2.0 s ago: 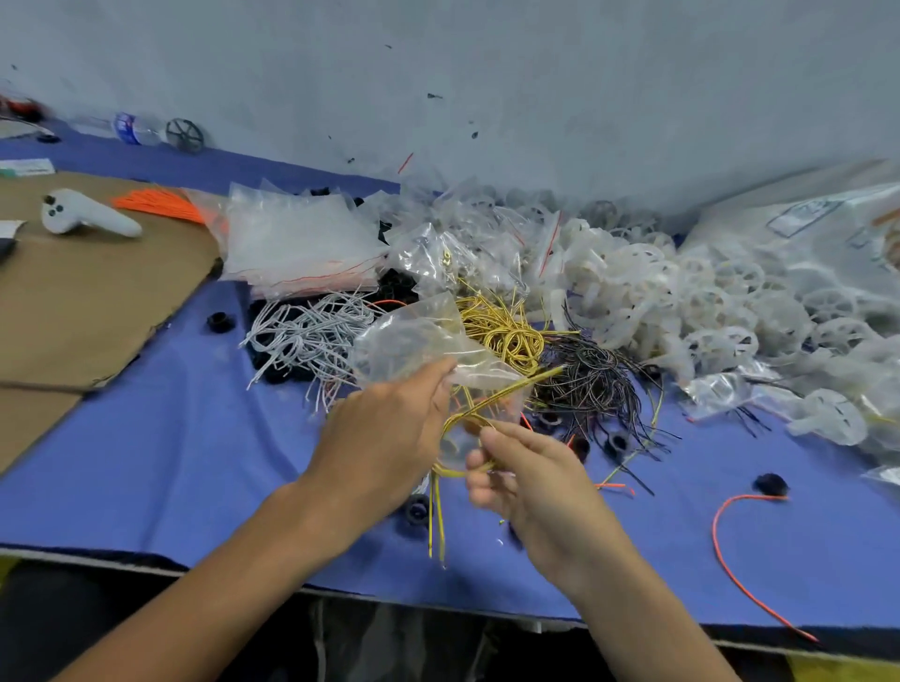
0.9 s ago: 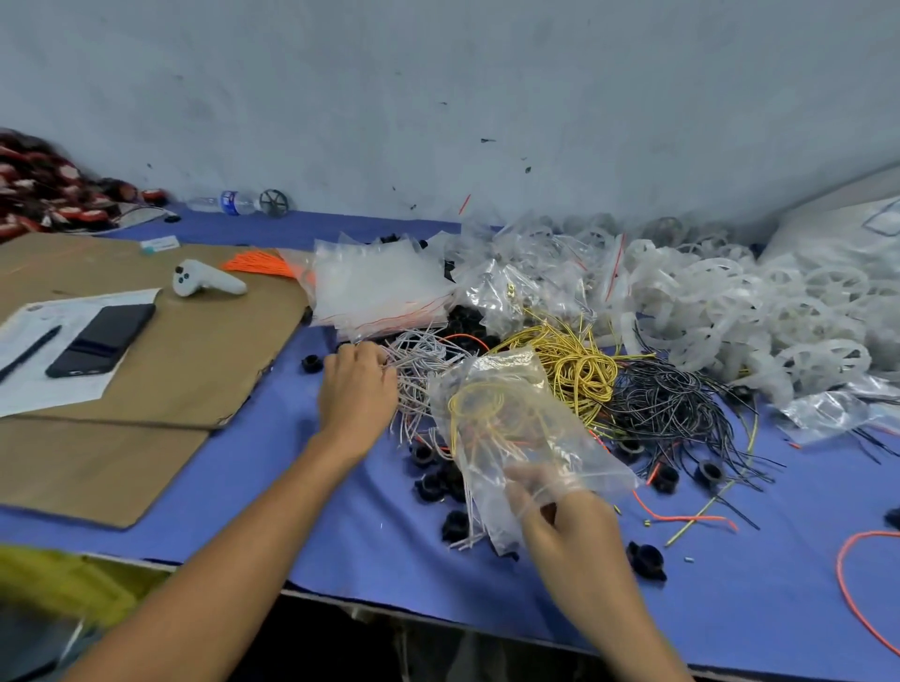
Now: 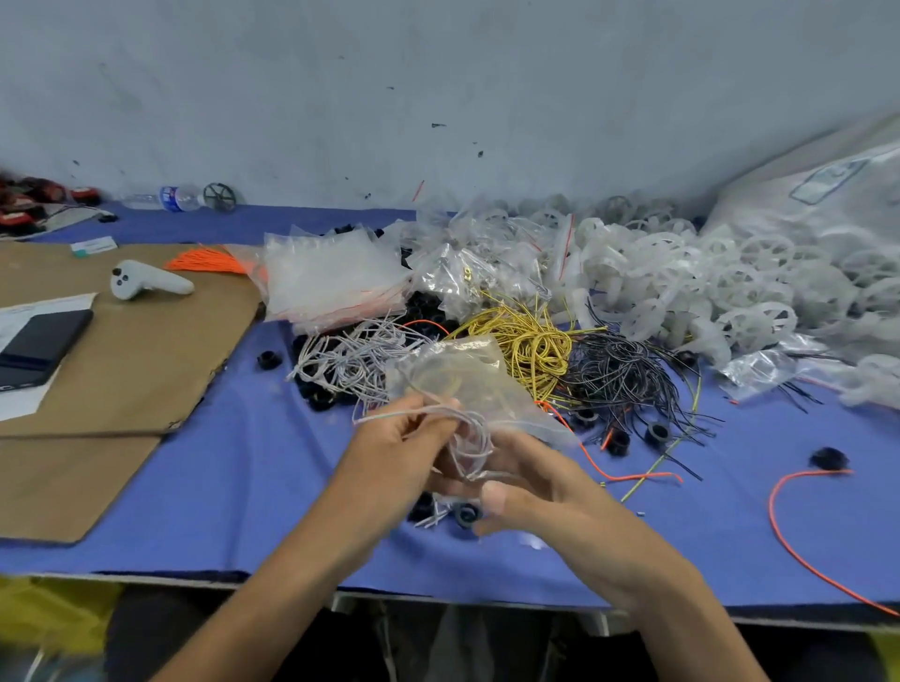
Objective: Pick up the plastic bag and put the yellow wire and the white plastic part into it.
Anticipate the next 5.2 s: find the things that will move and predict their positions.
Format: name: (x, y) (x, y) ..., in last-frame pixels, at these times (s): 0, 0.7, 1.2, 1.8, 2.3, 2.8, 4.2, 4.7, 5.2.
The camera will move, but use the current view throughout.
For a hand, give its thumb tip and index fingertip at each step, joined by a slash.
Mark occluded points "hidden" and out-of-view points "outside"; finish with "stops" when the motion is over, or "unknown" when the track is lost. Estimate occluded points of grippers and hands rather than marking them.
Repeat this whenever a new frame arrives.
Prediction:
clear zip bag: (471, 394) (471, 396) (474, 387) (480, 400) (477, 387) (475, 378) (486, 387) (475, 369) (463, 368)
yellow wire bundle: (443, 373) (436, 393) (432, 367) (443, 369) (436, 365) (430, 357) (437, 352) (428, 353) (414, 357)
white wire bundle: (457, 429) (489, 456) (462, 379) (460, 380) (460, 372) hidden hidden hidden hidden
black plastic ring cap: (603, 517) (603, 517) (603, 517) (605, 516) (509, 464) (472, 391) hidden hidden hidden
white plastic wheel part: hidden hidden hidden hidden hidden hidden (609, 411) (516, 410) (453, 369)
left hand: (450, 414)/(472, 425) (485, 465)/(502, 434) (478, 444)/(497, 410) (474, 436)/(489, 403) (487, 448)/(496, 415) (491, 431)/(503, 404) (491, 420)/(500, 394) (490, 416)/(503, 389) (493, 422)/(515, 402)
right hand: (474, 486)/(456, 444) (494, 443)/(490, 461) (480, 439)/(464, 426) (603, 534)/(597, 511) (522, 462)/(507, 471) (477, 423)/(454, 420) (645, 429)/(633, 414) (517, 427)/(503, 402) (536, 475)/(534, 468)

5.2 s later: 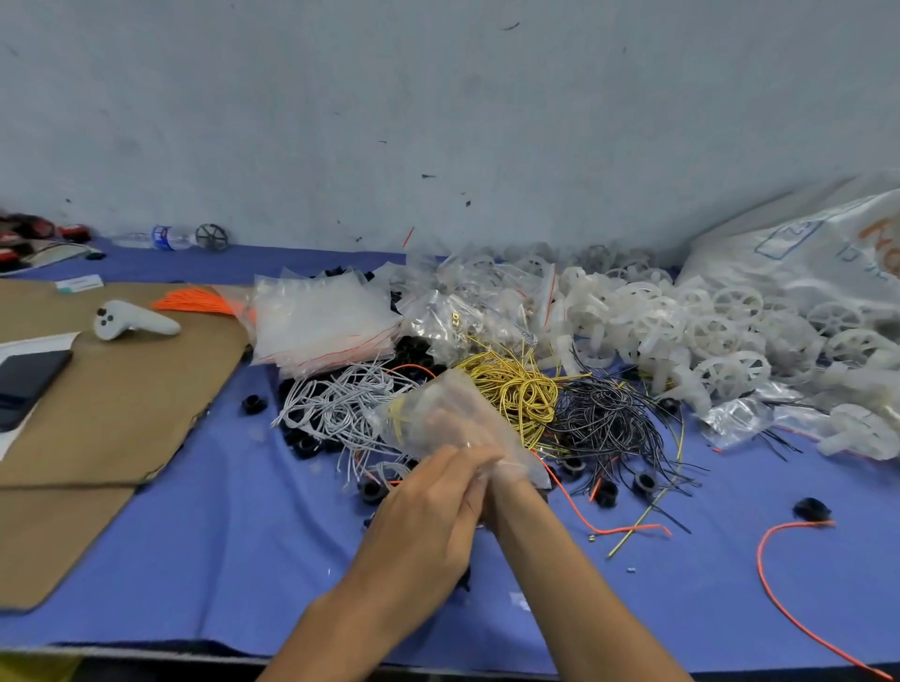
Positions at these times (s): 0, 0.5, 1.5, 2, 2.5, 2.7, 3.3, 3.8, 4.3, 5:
clear zip bag: (453, 422) (459, 428) (458, 450) (453, 442) (445, 415) (447, 428) (444, 433) (460, 444) (450, 430) (454, 438)
yellow wire bundle: (405, 411) (414, 409) (412, 420) (402, 430) (400, 401) (399, 396) (390, 395) (401, 412) (393, 398) (401, 417)
white plastic wheel part: (443, 419) (448, 418) (442, 432) (436, 435) (428, 408) (431, 409) (425, 413) (438, 422) (430, 410) (442, 424)
white plastic spoked wheel part: hidden hidden (622, 526) (475, 463) (450, 419) (447, 419) (436, 423) (454, 434) (443, 418) (456, 431)
small clear parts packet: hidden hidden hidden hidden hidden hidden (450, 318) (516, 313) (529, 238) (592, 521)
left hand: (483, 478)/(504, 457) (481, 475)/(484, 451) (465, 557)/(506, 479) (465, 566)/(524, 470) (441, 525)/(475, 429) (444, 550)/(474, 444) (427, 543)/(480, 455) (464, 530)/(495, 435) (465, 517)/(493, 419) (469, 512)/(498, 436)
right hand: (527, 531)/(524, 523) (492, 525)/(467, 518) (667, 536)/(638, 510) (466, 506)/(449, 497) (459, 499)/(433, 474) (525, 419)/(497, 417) (462, 323)/(461, 321) (551, 323)/(549, 304) (534, 246)/(543, 226) (612, 523)/(616, 516)

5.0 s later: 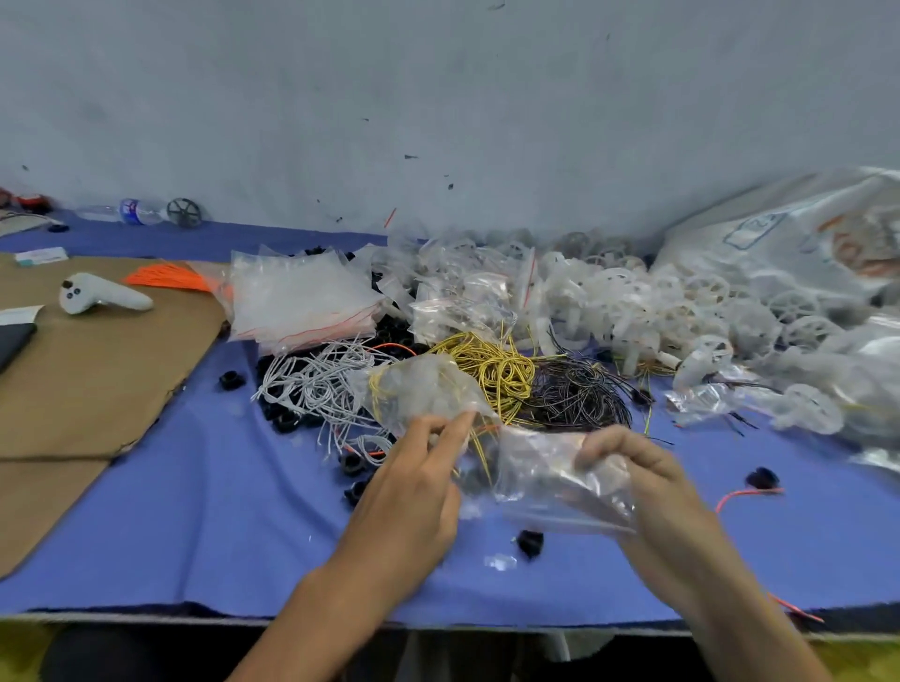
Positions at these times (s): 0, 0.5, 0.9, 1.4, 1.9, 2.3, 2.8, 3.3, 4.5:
clear zip bag: (433, 408) (431, 403) (428, 407) (434, 433) (429, 296) (427, 205) (483, 361) (487, 399) (477, 412)
yellow wire bundle: (382, 387) (376, 383) (375, 377) (388, 387) (403, 398) (389, 342) hidden hidden hidden
white plastic wheel part: (422, 394) (421, 403) (420, 410) (419, 419) (438, 346) (430, 268) (482, 407) (483, 451) (461, 450)
white plastic spoked wheel part: (436, 401) (435, 410) (434, 417) (434, 426) (441, 357) (438, 269) (486, 414) (492, 457) (476, 459)
small clear parts packet: (562, 481) (454, 417) (443, 415) (429, 412) hidden hidden hidden hidden hidden
left hand: (447, 477)/(476, 406) (424, 500)/(472, 419) (413, 506)/(467, 425) (406, 530)/(425, 490) (353, 180)/(341, 202) (336, 71)/(344, 103) (399, 283)/(403, 268) (415, 334)/(417, 332) (418, 318)/(421, 324)
right hand: (581, 484)/(584, 475) (438, 431)/(429, 433) unknown

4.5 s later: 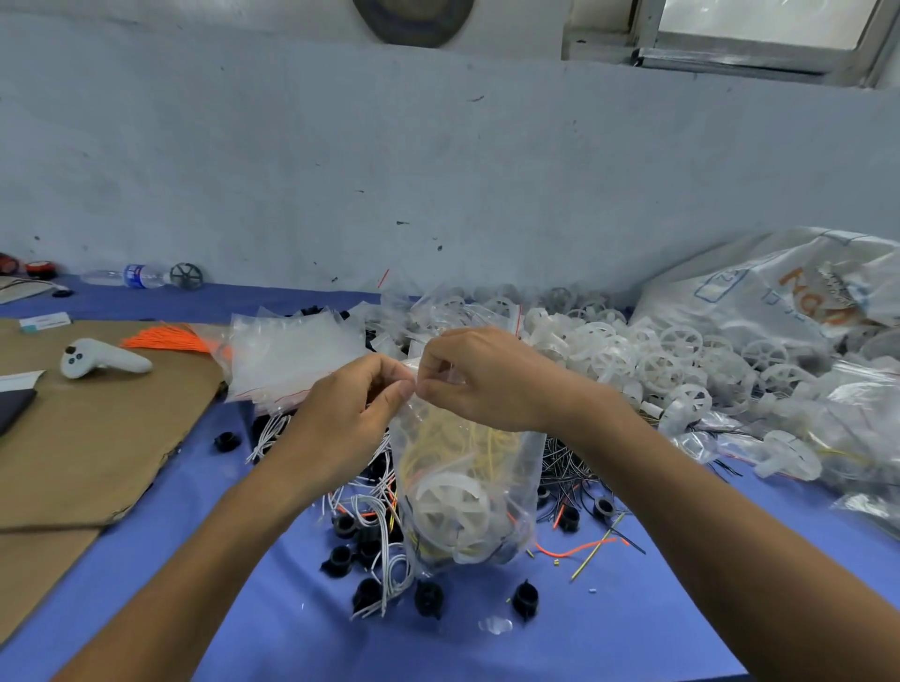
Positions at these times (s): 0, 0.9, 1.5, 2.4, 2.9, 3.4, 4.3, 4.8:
clear zip bag: (467, 471) (465, 470) (463, 470) (456, 475) (456, 476) (462, 477) (541, 453) outside
white plastic wheel part: (453, 509) (453, 513) (447, 512) (438, 514) (434, 515) (444, 516) (528, 489) hidden
white plastic spoked wheel part: (467, 518) (468, 520) (466, 522) (467, 520) (466, 520) (464, 522) (534, 501) hidden
left hand: (410, 382)/(413, 388) (432, 392)/(432, 395) (436, 392)/(433, 394) (458, 386)/(454, 387) (460, 381)/(453, 386) (409, 396)/(406, 402) (403, 417)/(400, 384) unknown
right hand: (417, 383)/(428, 388) (441, 390)/(452, 389) (457, 384)/(464, 387) (468, 382)/(473, 384) (487, 376)/(495, 379) (517, 387)/(554, 386) (577, 453)/(575, 482) (885, 484)/outside

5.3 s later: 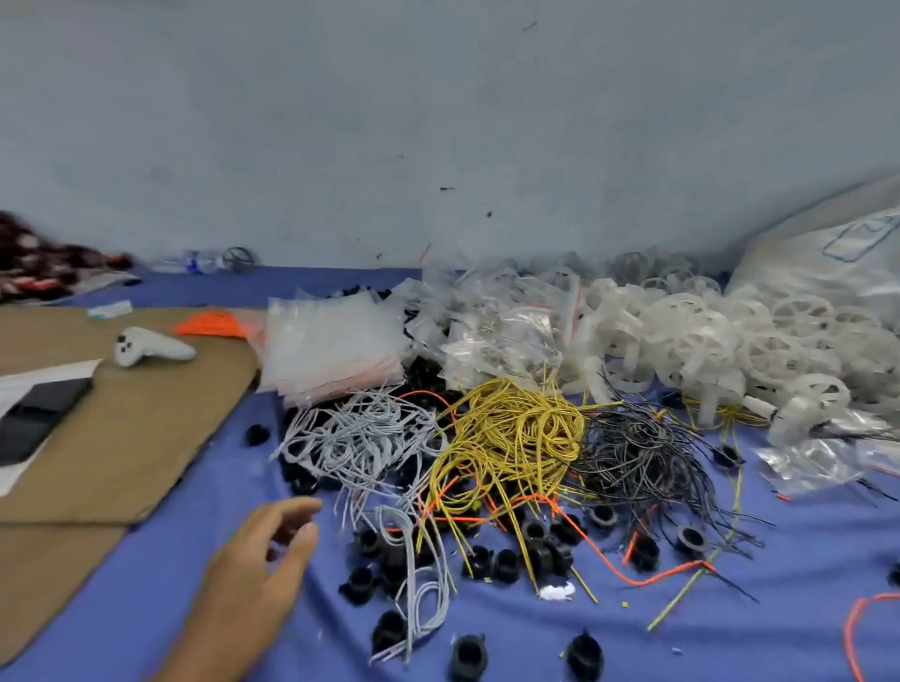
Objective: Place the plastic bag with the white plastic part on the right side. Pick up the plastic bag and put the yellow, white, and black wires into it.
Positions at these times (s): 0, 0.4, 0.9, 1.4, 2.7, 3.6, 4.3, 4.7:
clear zip bag: (335, 345) hidden hidden hidden (365, 524) (337, 474) stops
yellow wire bundle: hidden hidden hidden hidden hidden (488, 402) (534, 314) (582, 279)

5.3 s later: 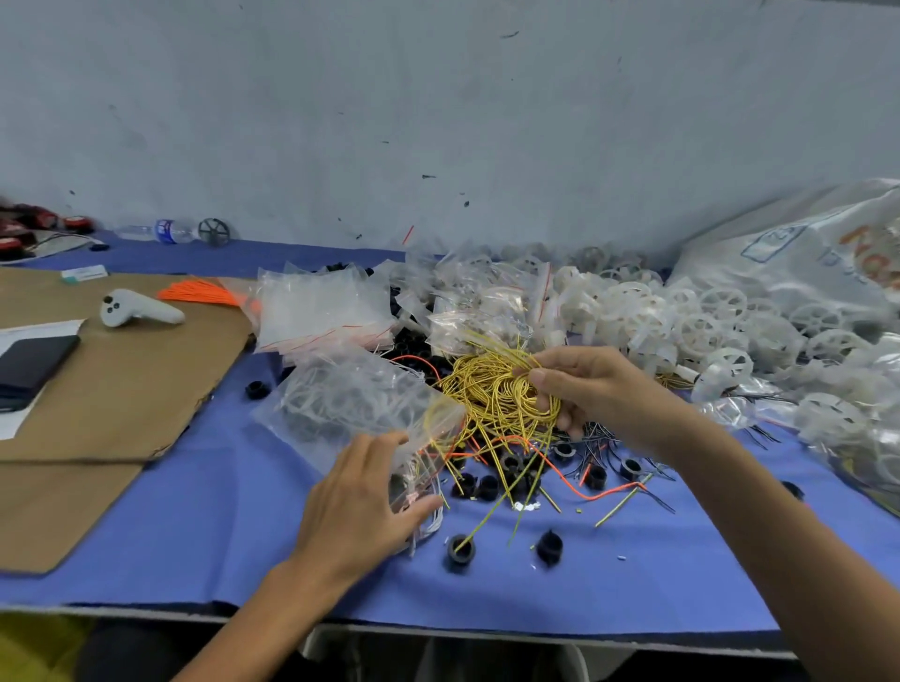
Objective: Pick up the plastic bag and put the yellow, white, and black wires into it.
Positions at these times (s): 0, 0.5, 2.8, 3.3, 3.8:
clear zip bag: (354, 408) (355, 403) (457, 429) (461, 452) (444, 427)
yellow wire bundle: (506, 401) (463, 430) hidden (435, 421) (437, 420)
white wire bundle: hidden hidden hidden (295, 380) (303, 323)
left hand: (434, 494)/(408, 445) (406, 424)/(401, 423) (412, 417)/(424, 417) (265, 378)/(266, 398) (320, 288)/(323, 296)
right hand: (532, 376)/(520, 382) (507, 433)/(484, 398) unknown

